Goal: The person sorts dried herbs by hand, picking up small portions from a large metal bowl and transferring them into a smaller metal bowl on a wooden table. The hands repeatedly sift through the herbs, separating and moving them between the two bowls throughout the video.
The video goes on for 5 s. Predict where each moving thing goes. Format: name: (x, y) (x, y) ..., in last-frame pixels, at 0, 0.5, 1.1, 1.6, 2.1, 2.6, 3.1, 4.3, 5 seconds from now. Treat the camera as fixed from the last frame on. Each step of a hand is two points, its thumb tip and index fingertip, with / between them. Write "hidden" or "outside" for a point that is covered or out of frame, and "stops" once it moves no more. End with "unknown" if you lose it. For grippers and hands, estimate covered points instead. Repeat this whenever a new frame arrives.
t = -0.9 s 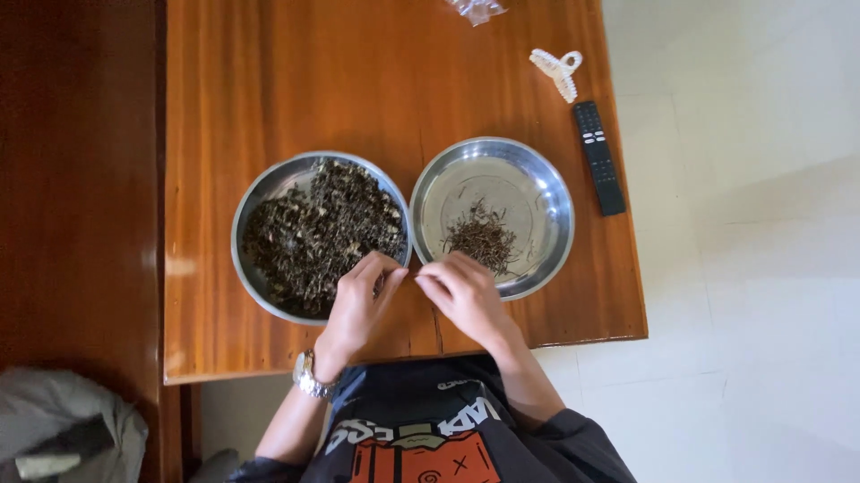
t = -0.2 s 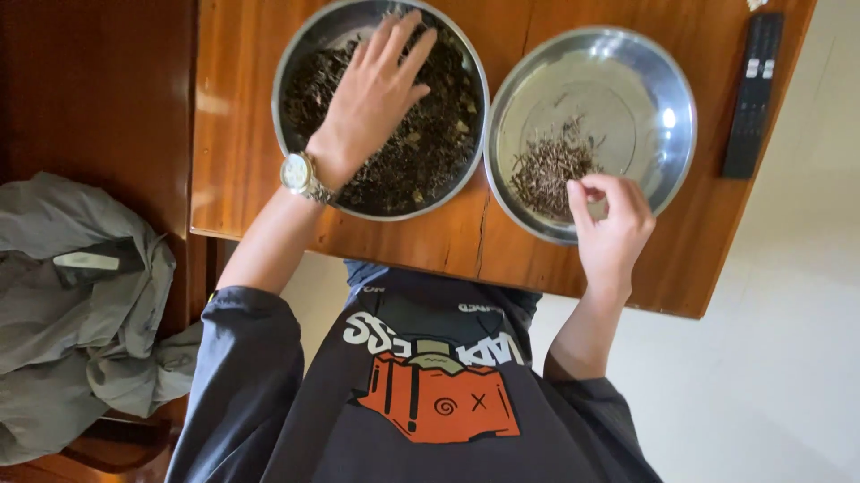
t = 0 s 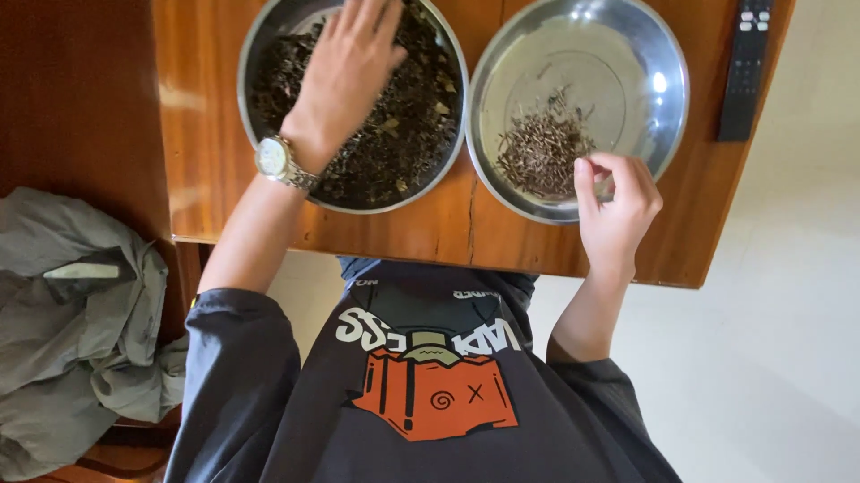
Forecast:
left hand: (404, 50)/outside (355, 18)/outside (357, 35)/(374, 3) (337, 28)/(367, 11) (350, 10)/(329, 26) (373, 67)/(373, 25) (353, 41)/(362, 38) (466, 175)/(473, 172) (377, 36)/(401, 30)
right hand: (586, 156)/(588, 162) (601, 159)/(603, 167) (591, 167)/(594, 171) (589, 166)/(591, 171) (579, 165)/(581, 169) (577, 166)/(578, 170) (569, 172)/(573, 176) (475, 167)/(480, 170) (579, 143)/(573, 147)

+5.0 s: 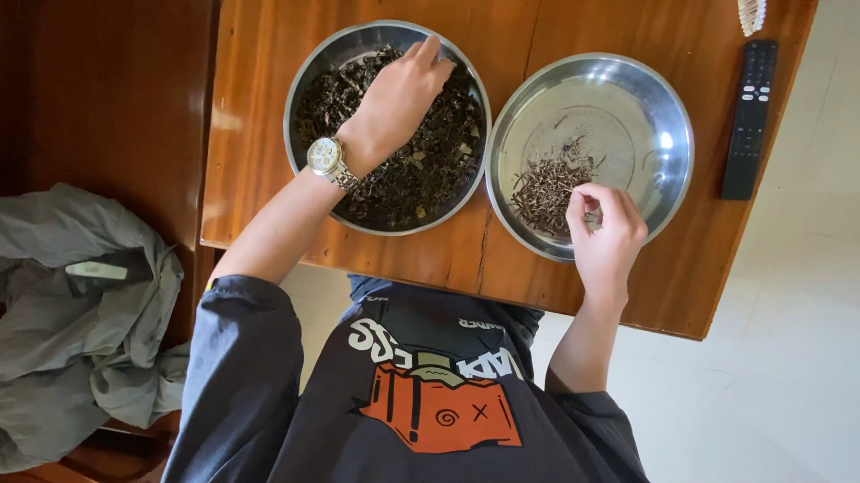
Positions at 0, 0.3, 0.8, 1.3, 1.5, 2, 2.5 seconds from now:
small dried herb piece: hidden hidden hidden hidden hidden (403, 62) (427, 165)
left hand: (411, 85)/(432, 82) (401, 94)/(435, 66) (423, 84)/(433, 82) (418, 82)/(427, 80) (425, 85)/(433, 81) (404, 87)/(397, 97) (424, 171)/(411, 181)
right hand: (583, 192)/(578, 195) (585, 192)/(581, 195) (573, 196)/(574, 199) (579, 204)/(579, 210) (578, 207)/(576, 213) (565, 205)/(566, 209) (428, 168)/(429, 168)

